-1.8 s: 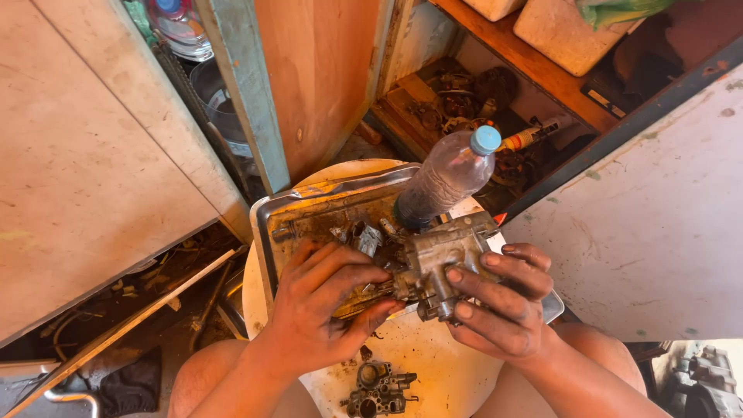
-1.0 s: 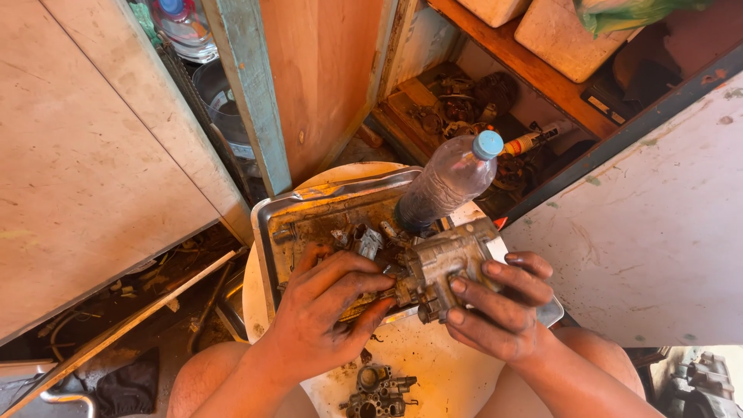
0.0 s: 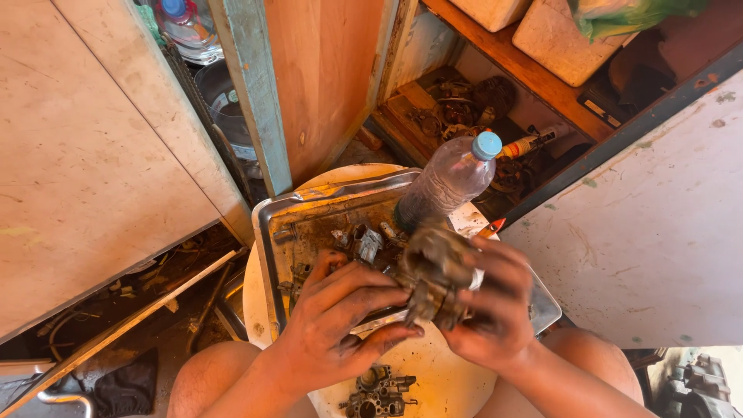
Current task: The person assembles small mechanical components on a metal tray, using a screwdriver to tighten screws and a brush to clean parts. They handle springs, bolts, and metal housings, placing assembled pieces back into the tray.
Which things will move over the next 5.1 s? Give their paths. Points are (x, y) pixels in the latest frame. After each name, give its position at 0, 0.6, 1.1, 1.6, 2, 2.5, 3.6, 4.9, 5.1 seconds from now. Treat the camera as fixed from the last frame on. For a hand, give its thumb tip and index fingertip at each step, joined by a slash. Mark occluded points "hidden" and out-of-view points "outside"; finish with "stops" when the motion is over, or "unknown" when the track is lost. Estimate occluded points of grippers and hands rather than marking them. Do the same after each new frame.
grey metal carburetor body: (437, 272) (411, 272) (393, 276) (357, 260) (331, 242) (349, 266) (359, 273) (381, 287) (385, 289)
left hand: (422, 338)/(408, 296) (421, 319)/(389, 232) (412, 291)/(412, 281) (341, 224)/(343, 222) (305, 212)/(306, 214) (378, 292)/(358, 280) (387, 306)/(374, 294) (391, 310)/(376, 274) (389, 314)/(379, 279)
right hand: (437, 321)/(465, 293) (430, 288)/(431, 247) (391, 311)/(425, 269) (476, 241)/(482, 233) (464, 257)/(477, 251) (425, 303)/(428, 312) (418, 303)/(417, 307) (462, 238)/(463, 192) (459, 242)/(457, 198)

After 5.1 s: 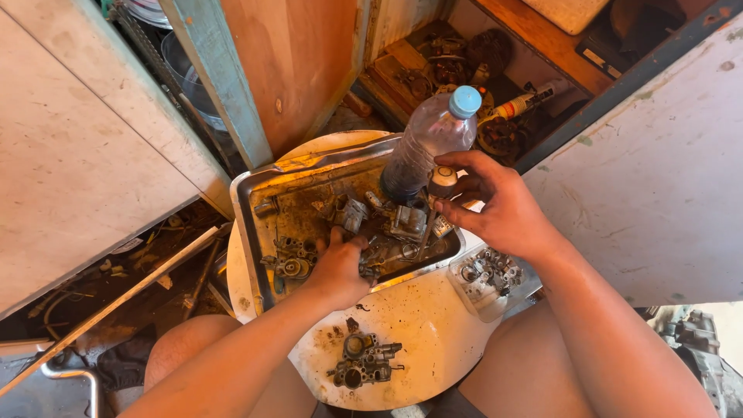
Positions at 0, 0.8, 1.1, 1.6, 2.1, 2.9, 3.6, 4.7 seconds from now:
grey metal carburetor body: (369, 260) (377, 249) (372, 251) (361, 255) (346, 260) stops
screwdriver with black and yellow handle: (435, 204) (416, 212) (412, 213) (478, 211) (403, 222) (357, 249) (387, 241) (354, 250)
left hand: (374, 285)/(364, 250) (376, 294)/(366, 231) (389, 237)/(388, 244) (371, 228)/(367, 234) (297, 193)/(322, 194) (266, 213)/(252, 222) (378, 246)/(383, 233) (262, 192)/(279, 190)
right hand: (440, 208)/(437, 161) (426, 211)/(421, 168) (416, 217)/(417, 189) (474, 185)/(474, 192) (413, 234)/(416, 213) (383, 265)/(379, 241) (393, 250)/(386, 230) (375, 268)/(369, 238)

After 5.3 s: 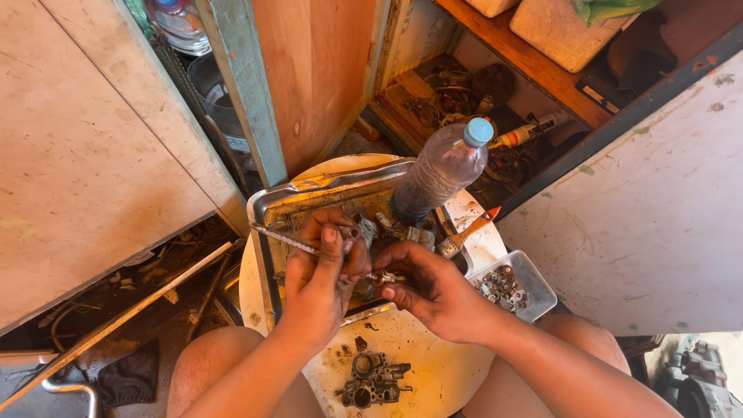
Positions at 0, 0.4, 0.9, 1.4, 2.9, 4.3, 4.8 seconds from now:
screwdriver with black and yellow handle: (374, 275) (375, 272) (365, 292) (368, 283) (427, 238) (376, 253) (385, 253)
small dark metal ring: (346, 233) (305, 220) (257, 203) hidden (313, 204) hidden hidden
left hand: (335, 233)/(352, 233) (329, 231)/(352, 230) (239, 211)/(250, 249) (271, 210)/(290, 215) (308, 212)/(312, 191) (389, 264)/(385, 249) (397, 273)/(396, 244)
right hand: (386, 289)/(375, 269) (388, 285)/(374, 266) (376, 317)/(377, 279) (384, 298)/(374, 297) (443, 242)/(442, 248) (410, 287)/(418, 254) (406, 285)/(411, 253)

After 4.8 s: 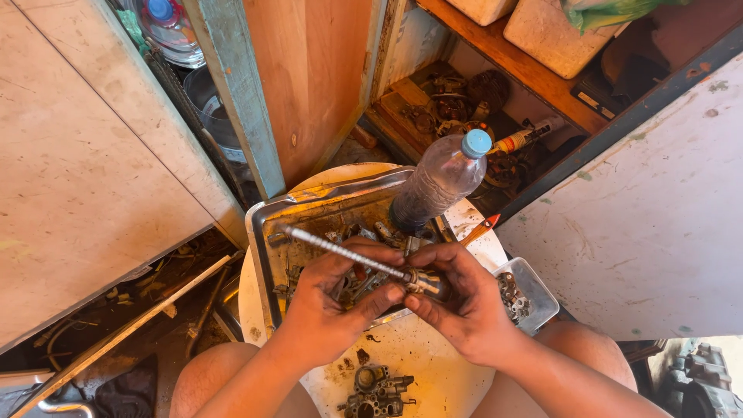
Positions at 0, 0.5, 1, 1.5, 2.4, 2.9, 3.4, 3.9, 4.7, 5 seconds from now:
grey metal carburetor body: (375, 281) (375, 281) (375, 281) (375, 281) (375, 281) (388, 279) (407, 270) (403, 283) (409, 309) (406, 326)
screwdriver with black and yellow handle: (389, 269) (425, 288) (418, 292) (416, 307) (474, 233) (460, 224) (533, 236) (523, 246) (491, 248) (489, 255)
left hand: (402, 290)/(400, 260) (420, 306)/(414, 289) (414, 298)/(414, 277) (404, 311)/(409, 280) (380, 309)/(365, 241) (370, 303)/(382, 260) (410, 315)/(410, 276) (407, 326)/(407, 281) (406, 346)/(409, 288) (417, 355)/(400, 311)
right hand: (411, 301)/(415, 268) (435, 297)/(411, 289) (430, 306)/(411, 297) (425, 311)/(414, 310) (467, 236)/(478, 214) (461, 218)/(470, 209) (567, 238)/(553, 203) (553, 248)/(541, 215) (486, 254)/(530, 206) (522, 235)/(523, 215)

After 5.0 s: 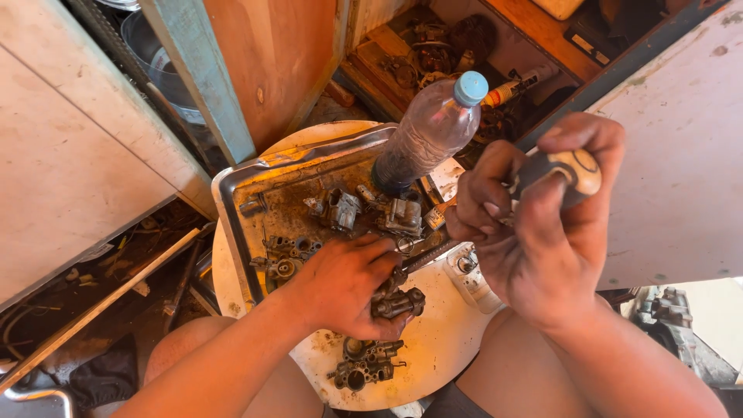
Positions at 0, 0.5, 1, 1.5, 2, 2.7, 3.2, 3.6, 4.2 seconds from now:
grey metal carburetor body: (395, 296) (403, 332) (395, 327) (404, 342) (397, 332) (399, 330) (399, 330) (401, 331) (398, 325)
screwdriver with black and yellow handle: (502, 212) (502, 196) (493, 209) (497, 219) (500, 214) (496, 216) (498, 212) (494, 215) (502, 214)
left hand: (406, 322)/(386, 277) (411, 360)/(401, 312) (402, 355)/(389, 313) (411, 371)/(396, 328) (406, 361)/(393, 317) (403, 360)/(388, 320) (405, 358)/(390, 318) (404, 361)/(394, 317) (405, 351)/(388, 310)
right hand: (548, 185)/(543, 160) (537, 155)/(529, 117) (541, 191)/(580, 116) (549, 200)/(566, 124) (586, 194)/(583, 121) (566, 199)/(574, 121) (540, 191)/(572, 124) (551, 198)/(558, 118) (563, 208)/(585, 114)

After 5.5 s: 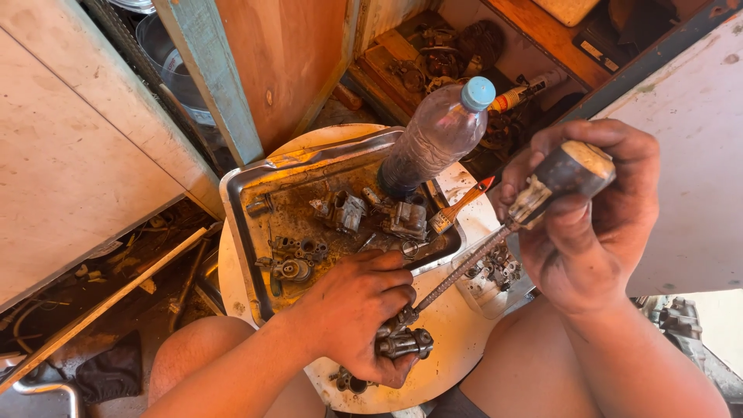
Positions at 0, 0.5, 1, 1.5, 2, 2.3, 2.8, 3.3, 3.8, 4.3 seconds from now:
screwdriver with black and yellow handle: (509, 228) (499, 218) (501, 222) (502, 217) (496, 226) (504, 223) (497, 217) (502, 223) stops
right hand: (563, 203)/(578, 147) (567, 191)/(567, 127) (580, 201)/(594, 151) (548, 204)/(607, 151) (573, 212)/(580, 144) (593, 202)/(579, 135) (588, 213)/(589, 137) (571, 197)/(582, 130) (600, 202)/(586, 139) (612, 210)/(595, 141)

